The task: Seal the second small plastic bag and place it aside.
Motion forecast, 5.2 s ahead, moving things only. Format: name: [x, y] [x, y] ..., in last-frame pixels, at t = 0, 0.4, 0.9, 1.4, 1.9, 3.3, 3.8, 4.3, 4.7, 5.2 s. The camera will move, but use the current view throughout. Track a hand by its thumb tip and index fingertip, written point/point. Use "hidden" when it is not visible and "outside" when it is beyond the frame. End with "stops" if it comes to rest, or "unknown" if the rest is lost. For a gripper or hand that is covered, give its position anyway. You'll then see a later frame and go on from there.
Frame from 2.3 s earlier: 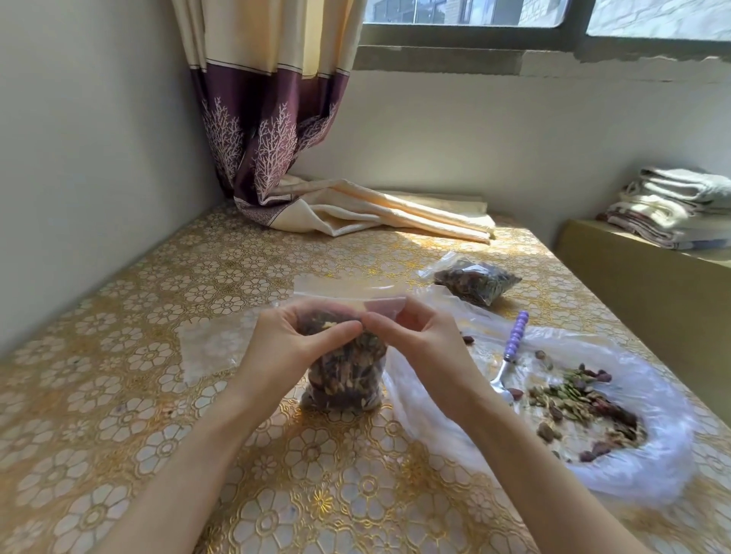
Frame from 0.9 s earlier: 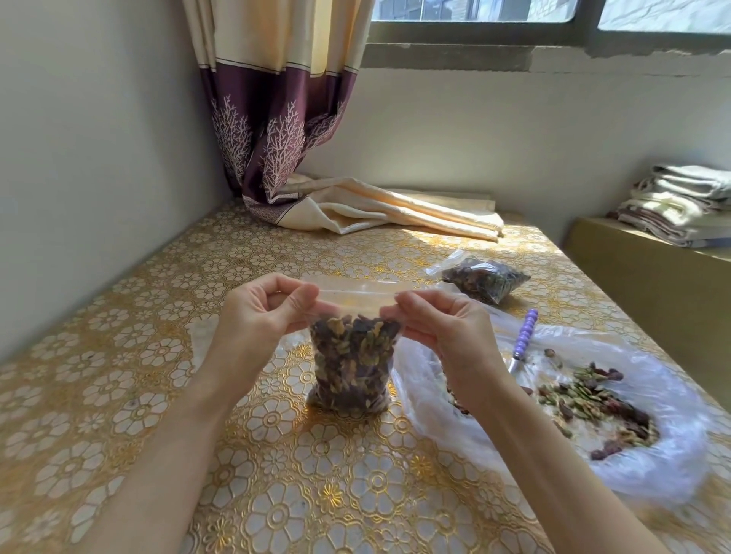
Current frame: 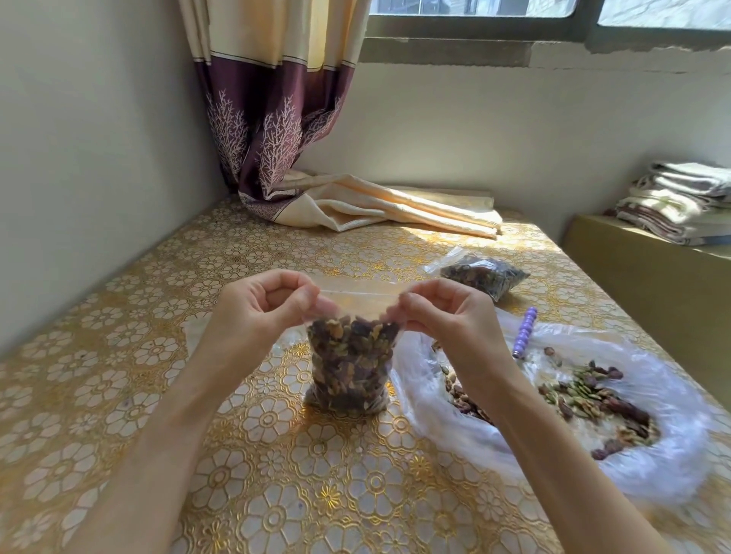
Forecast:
left hand: [321, 292]/[327, 295] [325, 296]/[330, 299] [331, 299]/[337, 299] [339, 301]/[347, 305] [343, 301]/[346, 301] [362, 313]/[365, 313] [344, 310]/[346, 306] [327, 299]/[326, 294] [336, 302]/[337, 296] [330, 289]/[345, 299]
right hand: [400, 299]/[396, 301] [395, 301]/[390, 304] [384, 305]/[383, 305] [377, 307]/[378, 306] [372, 307]/[370, 306] [365, 313]/[360, 312] [385, 309]/[384, 310] [407, 301]/[407, 302] [395, 301]/[398, 300] [390, 297]/[376, 296]

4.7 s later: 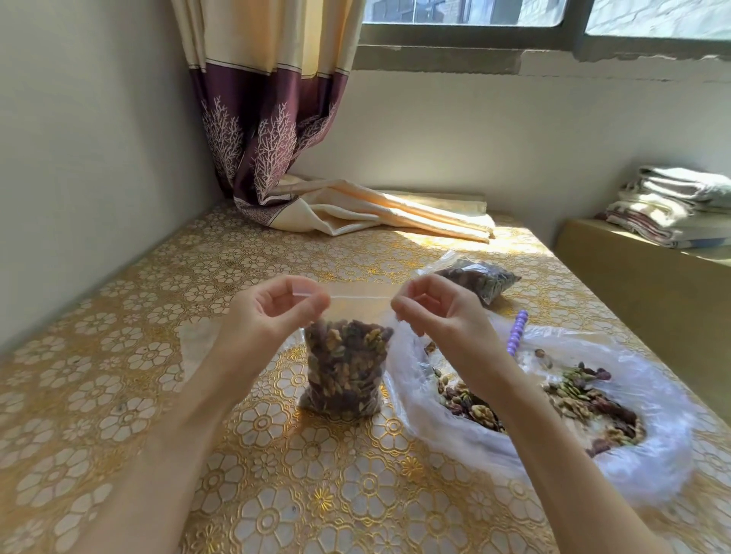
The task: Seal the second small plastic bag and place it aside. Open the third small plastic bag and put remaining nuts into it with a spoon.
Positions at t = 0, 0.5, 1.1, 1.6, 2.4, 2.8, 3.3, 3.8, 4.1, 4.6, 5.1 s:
small clear zip bag full of nuts: [346, 355] [344, 355] [313, 311] [358, 231] [391, 277] [409, 277] stops
small clear zip bag: [202, 342] [202, 342] [202, 342] [202, 342] [231, 325] [231, 330] [293, 307] [307, 315] [315, 323] stops
left hand: [329, 305]/[331, 300] [323, 293]/[338, 302] [328, 320]/[315, 300] [306, 311]/[301, 284] [321, 342]/[303, 318] [305, 334]/[304, 341] [334, 347]/[334, 346] [332, 321]/[326, 322] [324, 325]/[323, 328] [321, 328]/[328, 335] [329, 335]/[339, 340]
right hand: [387, 305]/[390, 303] [382, 300]/[369, 299] [332, 334]/[337, 299] [343, 249]/[363, 206] [392, 255]/[397, 243] [334, 310]/[330, 327] [341, 338]/[332, 331] [318, 340]/[325, 352] [308, 345]/[325, 359] [316, 334]/[324, 339] [322, 327]/[334, 343]

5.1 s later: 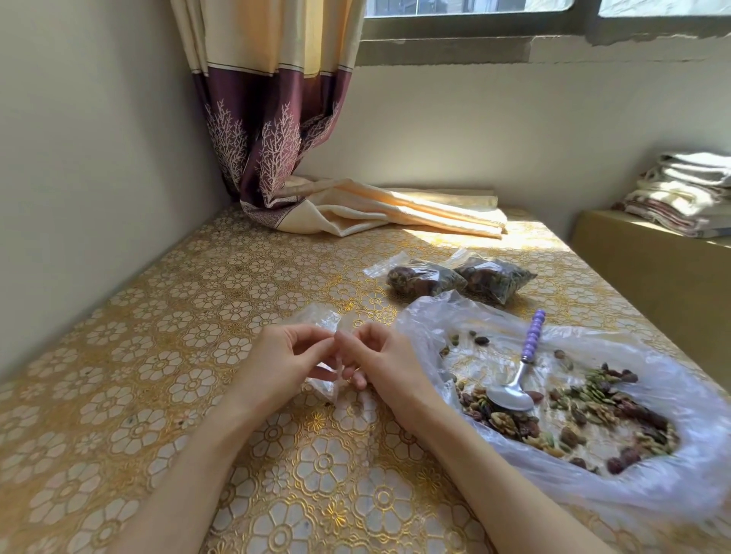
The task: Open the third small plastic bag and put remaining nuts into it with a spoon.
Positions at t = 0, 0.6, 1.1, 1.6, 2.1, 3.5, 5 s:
small clear zip bag: [324, 331] [328, 323] [328, 319] [308, 307] [309, 303] [328, 314] [334, 336]
left hand: [339, 342]/[349, 346] [339, 339]/[348, 344] [321, 315]/[327, 319] [353, 333]/[346, 338] [344, 335]/[341, 345] [337, 333]/[319, 264] [370, 369]/[343, 292]
right hand: [331, 333]/[345, 350] [338, 331]/[341, 356] [351, 331]/[356, 352] [370, 308]/[360, 318] [354, 323]/[344, 295] [368, 313]/[362, 281] [333, 332]/[334, 305]

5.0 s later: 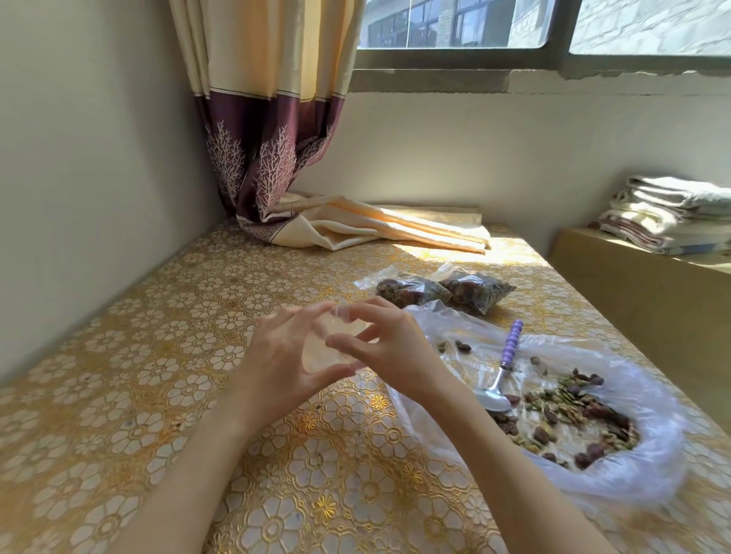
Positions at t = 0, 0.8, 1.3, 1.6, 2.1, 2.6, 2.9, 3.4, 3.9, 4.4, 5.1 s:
small clear zip bag: [326, 340] [362, 359] [368, 360] [371, 361] [372, 362] [372, 366] [363, 356] [337, 326] [343, 333] [353, 341] [356, 347]
metal spoon with purple handle: [505, 366] [505, 364] [531, 344] [568, 330] [529, 369] [513, 330] [432, 308] [359, 287] [498, 297] [531, 361] [485, 354]
left hand: [358, 372]/[334, 301] [390, 399]/[370, 321] [396, 401]/[380, 326] [399, 399]/[384, 327] [404, 404]/[385, 324] [407, 406]/[387, 325] [400, 388]/[375, 318] [378, 350]/[347, 288] [378, 359]/[350, 297] [385, 371]/[361, 308] [390, 375]/[367, 309]
right hand: [325, 338]/[326, 313] [498, 326]/[519, 346] [540, 299]/[538, 313] [596, 281]/[592, 302] [541, 324]/[544, 349] [548, 297]/[541, 312] [454, 251]/[449, 277] [373, 241]/[380, 262] [545, 248]/[536, 272] [558, 310]/[555, 337] [520, 331]/[506, 349]

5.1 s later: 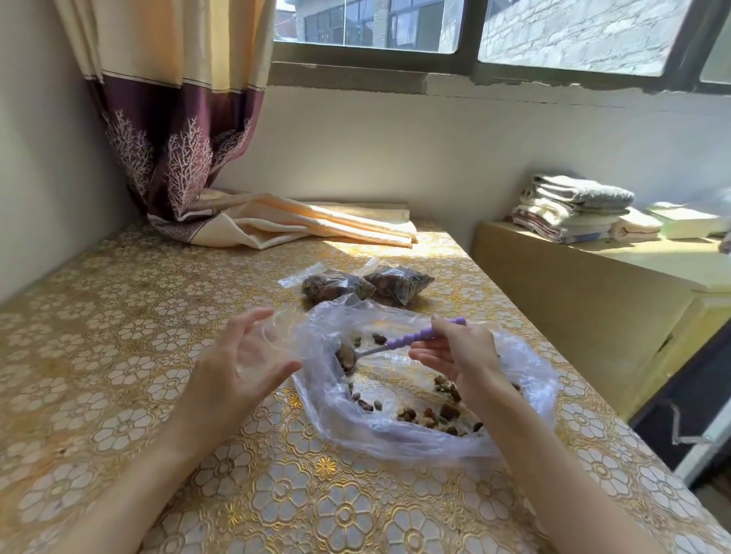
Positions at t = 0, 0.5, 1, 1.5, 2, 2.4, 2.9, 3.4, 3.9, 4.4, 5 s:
small clear zip bag: [265, 346] [267, 347] [252, 336] [244, 334] [265, 344] [269, 352] [272, 351] [317, 347] [333, 344] [314, 340] [321, 357]
metal spoon with purple handle: [397, 343] [411, 309] [303, 301] [354, 279] [500, 309] [530, 374] [544, 388] [529, 383] [483, 330] [387, 313] [533, 343]
left hand: [300, 371]/[277, 307] [304, 374]/[280, 309] [291, 353]/[259, 301] [281, 341]/[243, 295] [302, 362]/[272, 305] [305, 370]/[270, 304] [311, 372]/[273, 304] [360, 362]/[322, 300] [360, 368]/[329, 305] [349, 362]/[319, 300] [356, 376]/[319, 311]
right hand: [430, 319]/[417, 336] [455, 283]/[444, 303] [339, 246]/[334, 274] [401, 238]/[386, 259] [527, 256]/[520, 281] [559, 323]/[556, 352] [589, 365]/[565, 384] [568, 375]/[549, 386] [537, 307]/[519, 329] [423, 293]/[415, 298] [575, 310]/[557, 326]

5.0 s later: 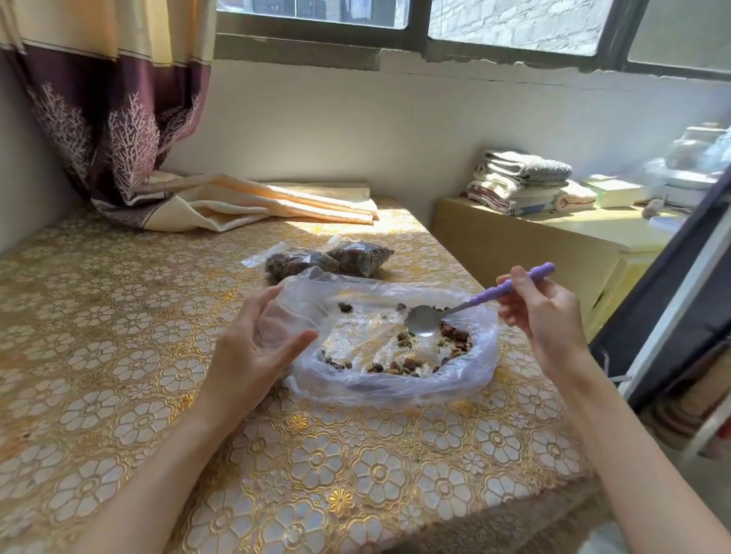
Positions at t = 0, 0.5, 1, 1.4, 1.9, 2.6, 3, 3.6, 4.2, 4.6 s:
small clear zip bag: [286, 322] [290, 328] [292, 332] [293, 332] [289, 325] [272, 317] [251, 319] [260, 323] [265, 323] [273, 322]
metal spoon with purple handle: [479, 299] [462, 286] [460, 327] [452, 317] [380, 255] [335, 230] [417, 251] [472, 322] [424, 332] [421, 291]
left hand: [319, 335]/[282, 281] [317, 341]/[289, 285] [319, 345]/[293, 295] [324, 348]/[296, 297] [325, 348]/[296, 293] [302, 325]/[275, 282] [271, 299]/[251, 281] [287, 309]/[251, 268] [292, 313]/[253, 270] [300, 320]/[264, 273]
right hand: [512, 268]/[498, 282] [462, 239]/[462, 259] [447, 286]/[454, 309] [449, 277]/[456, 296] [393, 212]/[393, 231] [354, 160]/[353, 202] [449, 202]/[439, 230] [484, 269]/[484, 298] [438, 287]/[436, 314] [447, 255]/[438, 278]

